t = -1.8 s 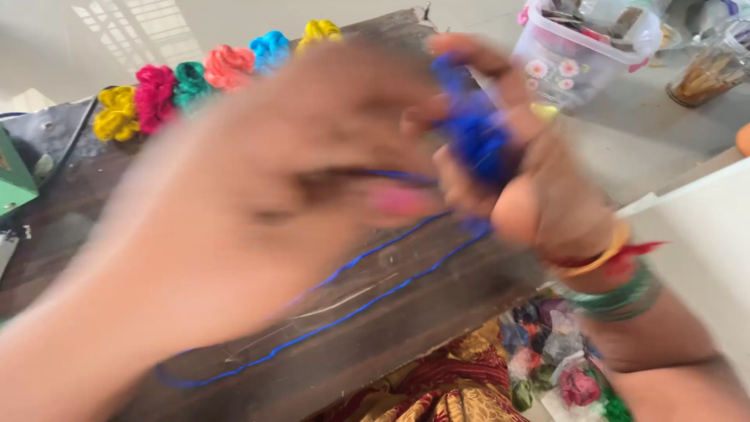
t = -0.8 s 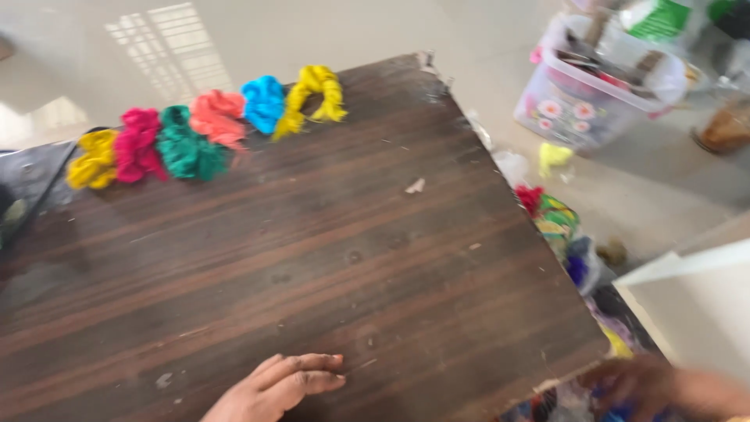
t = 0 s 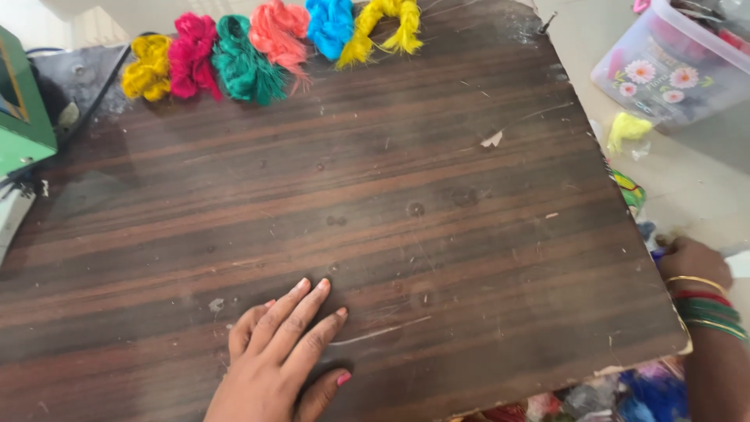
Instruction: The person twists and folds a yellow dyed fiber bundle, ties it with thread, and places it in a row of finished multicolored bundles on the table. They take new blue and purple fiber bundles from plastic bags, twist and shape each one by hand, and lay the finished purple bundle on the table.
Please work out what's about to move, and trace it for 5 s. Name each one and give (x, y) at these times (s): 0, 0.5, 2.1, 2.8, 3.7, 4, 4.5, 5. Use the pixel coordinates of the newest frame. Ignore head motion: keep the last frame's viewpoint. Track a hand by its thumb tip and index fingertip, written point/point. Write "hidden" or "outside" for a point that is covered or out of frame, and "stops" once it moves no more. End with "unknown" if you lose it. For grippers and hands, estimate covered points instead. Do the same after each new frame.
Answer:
purple fiber bundle: (657, 253) (596, 209) (358, 197) (316, 164) (312, 175) (320, 181) (316, 191) (318, 175)
small clear plastic bag: (653, 244) (611, 229) (15, 368) outside stops
left hand: (347, 372)/(338, 313) (356, 327)/(362, 252) (62, 249)/(46, 224) (291, 181)/(291, 136) (296, 173)/(282, 154) (297, 179)/(291, 160) (291, 177)/(284, 161) (275, 177)/(274, 162)
right hand: (674, 240)/(679, 242) (690, 184)/(678, 170) (518, 231)/(506, 191) (305, 160)/(292, 139) (306, 166)/(278, 147) (317, 171)/(312, 156) (313, 171)/(291, 159) (323, 156)/(305, 148)

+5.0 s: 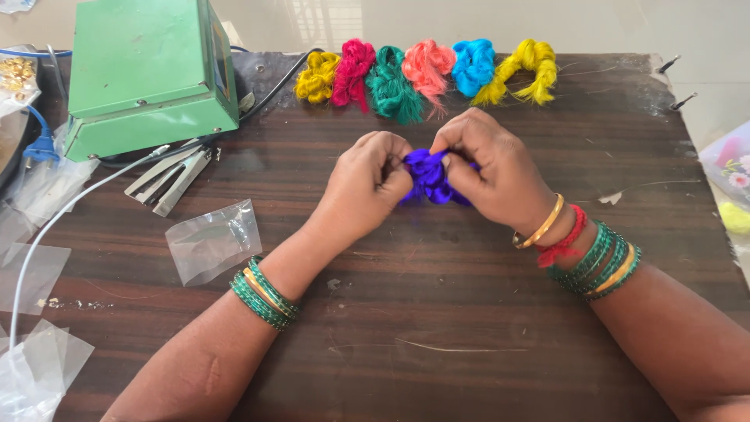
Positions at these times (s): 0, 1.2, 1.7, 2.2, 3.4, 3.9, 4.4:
purple fiber bundle: (429, 177) (428, 168) (437, 139) (430, 188) (423, 158) (458, 189) (435, 168)
left hand: (402, 170)/(404, 157) (403, 153)/(407, 153) (384, 142)/(388, 137) (414, 167)/(411, 158) (406, 151)/(380, 107) (423, 166)/(419, 150) (422, 164)/(423, 150)
right hand: (451, 158)/(440, 148) (441, 161)/(441, 151) (499, 119)/(488, 95) (476, 144)/(456, 127) (463, 155)/(435, 112) (484, 186)/(471, 168) (459, 161)/(442, 142)

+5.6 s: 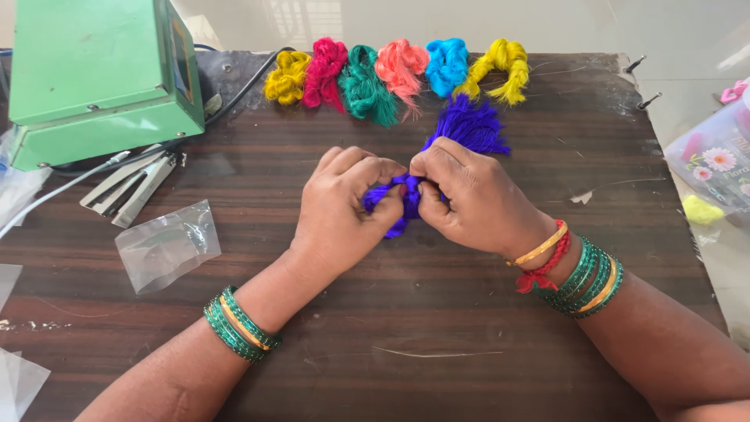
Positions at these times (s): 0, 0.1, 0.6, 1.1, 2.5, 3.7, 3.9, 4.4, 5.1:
purple fiber bundle: (410, 191) (408, 192) (409, 186) (410, 188) (398, 207) (439, 192) (432, 191) (504, 160) (470, 174)
left hand: (394, 194)/(396, 172) (390, 197)/(395, 175) (383, 180)/(386, 172) (388, 173)/(384, 173) (398, 183)/(399, 178) (419, 201)/(406, 219) (413, 197)/(403, 208) (376, 163)/(375, 154) (383, 190)/(369, 167)
right hand: (426, 186)/(418, 169) (425, 189)/(416, 172) (428, 179)/(414, 164) (420, 179)/(419, 166) (420, 193)/(406, 181) (480, 158)/(491, 146) (486, 161)/(504, 156) (593, 172)/(589, 148) (514, 186)/(474, 171)

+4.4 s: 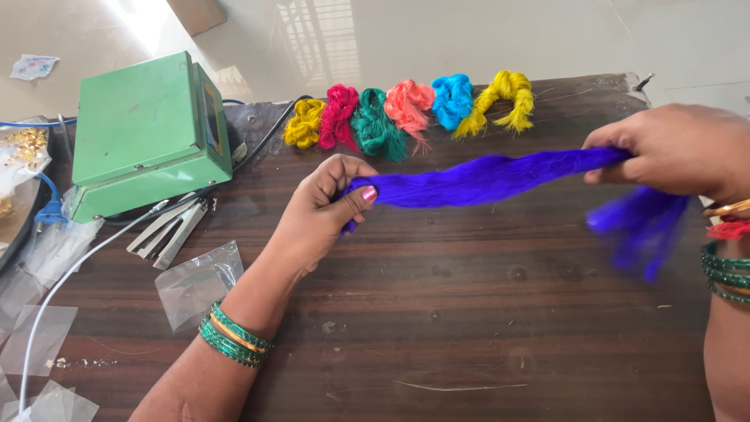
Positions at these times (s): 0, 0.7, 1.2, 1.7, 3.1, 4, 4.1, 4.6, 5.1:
purple fiber bundle: (498, 178) (463, 195) (446, 217) (477, 190) (457, 219) (458, 216) (480, 207) (466, 243) (460, 222)
left hand: (376, 192)/(374, 183) (381, 215)/(368, 196) (363, 251)/(366, 224) (326, 240)/(327, 221) (366, 286)/(373, 278) (353, 271)/(356, 261) (360, 278)/(364, 266) (333, 247)/(330, 247) (345, 248)/(346, 244)
right hand: (592, 183)/(588, 160) (510, 202)/(471, 191) (453, 210)/(436, 134) (593, 139)/(571, 125) (450, 251)/(436, 186) (522, 193)/(499, 155) (412, 252)/(384, 208) (646, 210)/(618, 190) (374, 261)/(345, 209)

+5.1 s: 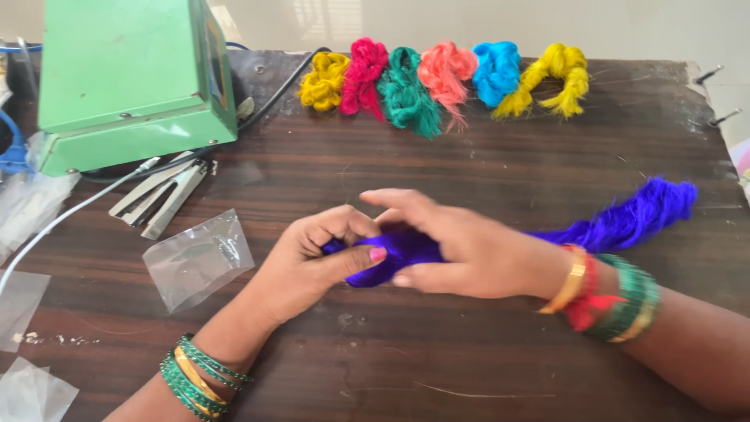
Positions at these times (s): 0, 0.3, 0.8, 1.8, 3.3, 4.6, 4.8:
purple fiber bundle: (521, 240) (465, 245) (518, 259) (487, 234) (610, 244) (492, 255) (474, 243)
left hand: (376, 253)/(375, 248) (369, 240)/(363, 236) (363, 234)/(361, 230) (352, 220)/(353, 225) (395, 276)/(399, 254) (338, 223)/(334, 214) (363, 246)/(363, 227)
right hand: (411, 274)/(379, 207) (542, 243)/(508, 229) (604, 220)/(574, 151) (602, 174)/(621, 101) (577, 341)/(551, 327) (665, 218)/(660, 155) (457, 260)/(442, 152)

